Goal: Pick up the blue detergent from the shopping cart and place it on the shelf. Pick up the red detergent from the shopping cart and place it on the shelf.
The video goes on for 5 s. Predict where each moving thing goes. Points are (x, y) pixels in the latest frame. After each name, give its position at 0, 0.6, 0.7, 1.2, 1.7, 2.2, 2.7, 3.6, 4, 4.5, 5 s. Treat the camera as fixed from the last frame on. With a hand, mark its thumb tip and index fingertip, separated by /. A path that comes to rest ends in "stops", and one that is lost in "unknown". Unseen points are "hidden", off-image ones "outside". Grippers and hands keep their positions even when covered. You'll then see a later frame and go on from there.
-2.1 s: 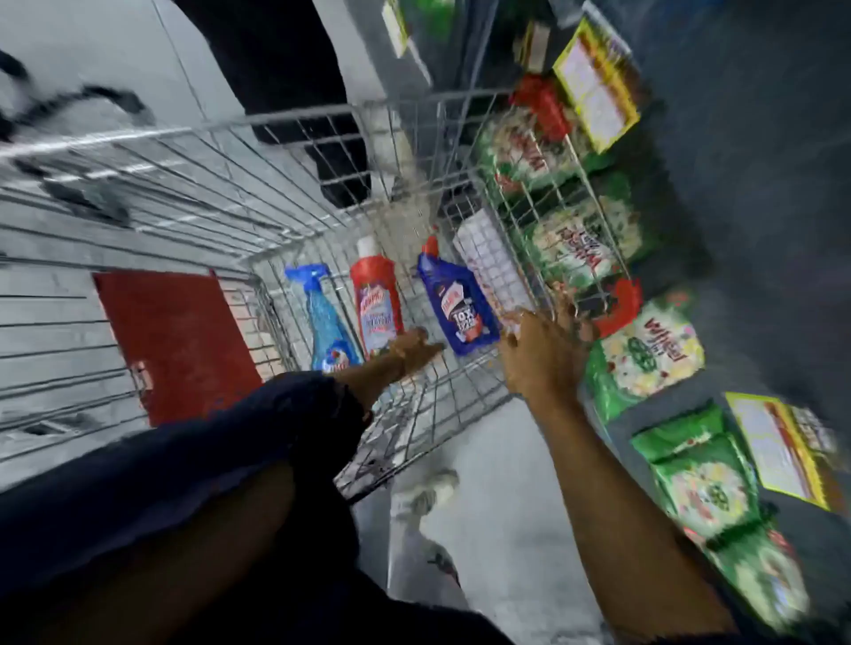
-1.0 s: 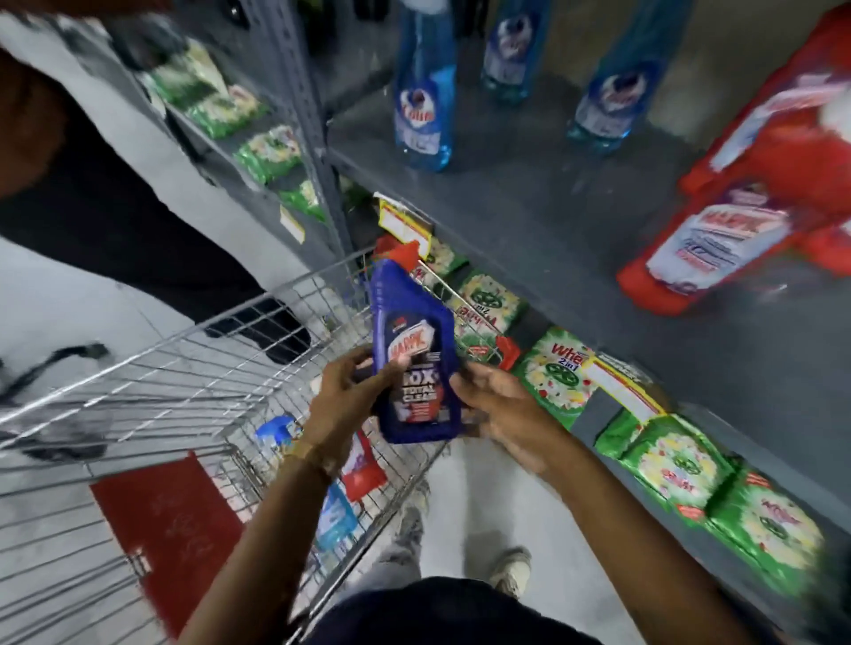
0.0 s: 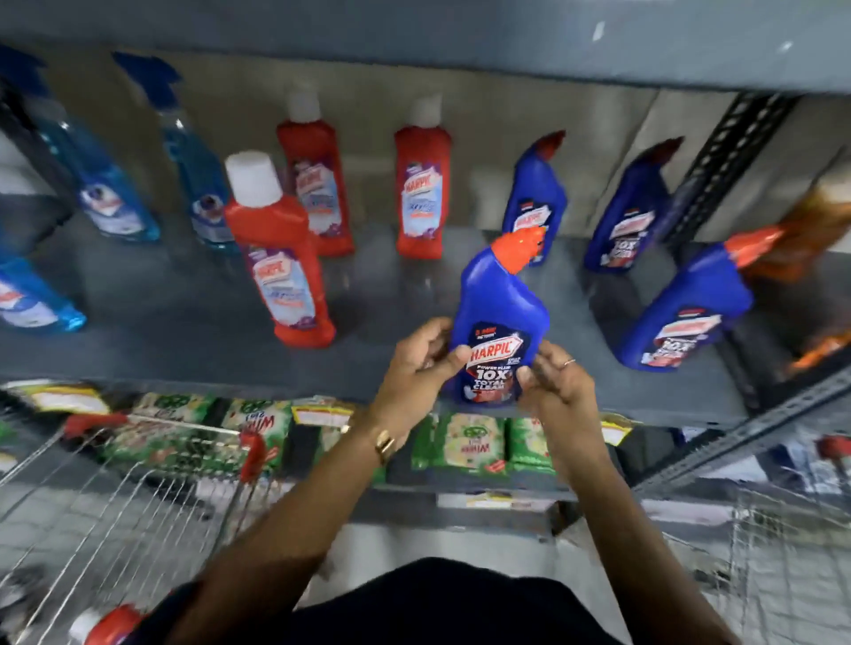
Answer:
blue Harpic toilet cleaner bottle: (496, 328) (552, 299) (556, 300) stops
red Harpic bathroom cleaner bottle: (109, 626) (109, 626) (109, 626) (109, 626) (109, 626) outside (19, 640) (321, 443) (397, 355) (425, 272) (443, 267)
left hand: (467, 351)/(468, 335) (541, 309)/(534, 296) (538, 314)/(528, 298) (286, 422)/(296, 411) outside outside (96, 637)/(76, 639) (300, 449)/(322, 445) (366, 358)/(385, 352) (399, 285)/(409, 270) (363, 347)/(366, 326)
right hand: (516, 375)/(513, 348) (574, 332)/(579, 311) (586, 335)/(585, 325) (347, 437)/(341, 468) (126, 580)/(149, 592) (120, 616)/(146, 623) (88, 603)/(114, 588) (370, 466)/(362, 450) (429, 385)/(418, 370) (443, 308)/(448, 283) (442, 351)/(447, 336)

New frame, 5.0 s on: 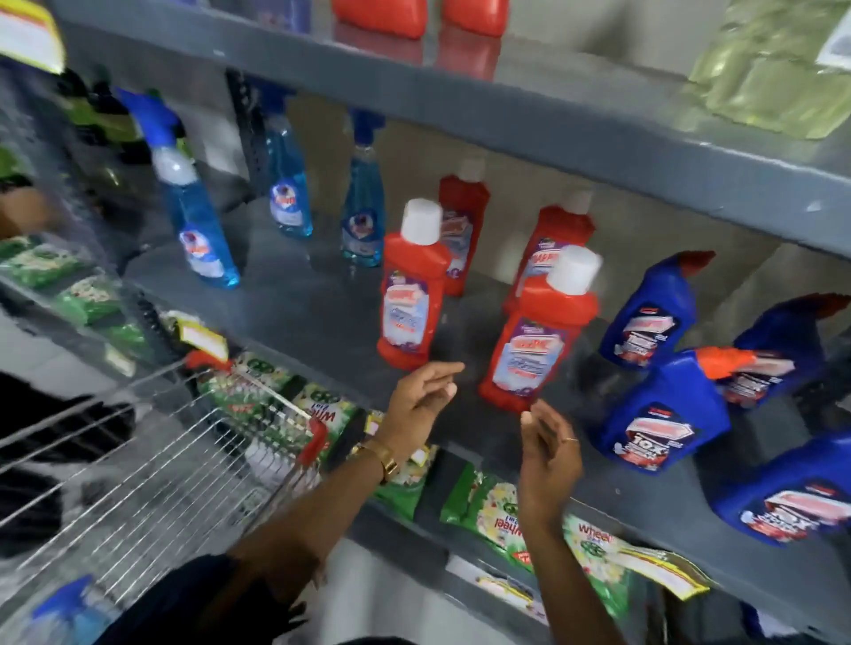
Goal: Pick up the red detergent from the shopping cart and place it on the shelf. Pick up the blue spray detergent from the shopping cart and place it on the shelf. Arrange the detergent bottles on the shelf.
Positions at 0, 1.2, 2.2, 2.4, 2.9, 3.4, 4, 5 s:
red Harpic bathroom cleaner bottle: (537, 336) (537, 336) (537, 336) (537, 336) (537, 336) (537, 336) (537, 336) (553, 351)
blue Colin spray bottle: (73, 616) outside (84, 521) (129, 491) (245, 436) (302, 263) (305, 245) (314, 253)
left hand: (455, 389)/(465, 371) outside (81, 571)/(84, 552) (102, 533)/(130, 520) (208, 462)/(231, 454) (265, 289)/(280, 283) (280, 267)/(289, 257) (338, 321)/(284, 270)
right hand: (527, 421)/(535, 408) (170, 588)/(162, 590) (133, 528)/(132, 541) (174, 508)/(162, 517) (280, 459)/(266, 462) (316, 306)/(315, 297) (318, 292)/(333, 284) (485, 379)/(542, 393)

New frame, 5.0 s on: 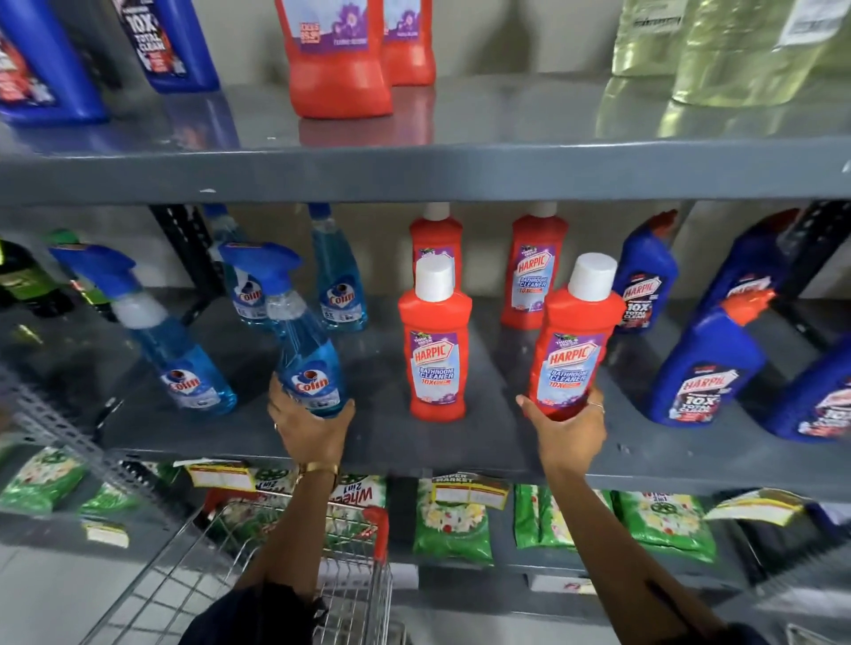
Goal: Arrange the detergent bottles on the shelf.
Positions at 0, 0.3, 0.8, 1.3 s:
red Harpic bathroom cleaner bottle: (573, 346) (556, 343) stops
left hand: (352, 402)/(275, 376) (343, 406)/(264, 381) (469, 418)/(374, 377) (468, 411)/(397, 377)
right hand: (520, 397)/(574, 386) (508, 396)/(562, 379) (634, 394)/(737, 397) (629, 404)/(712, 375)

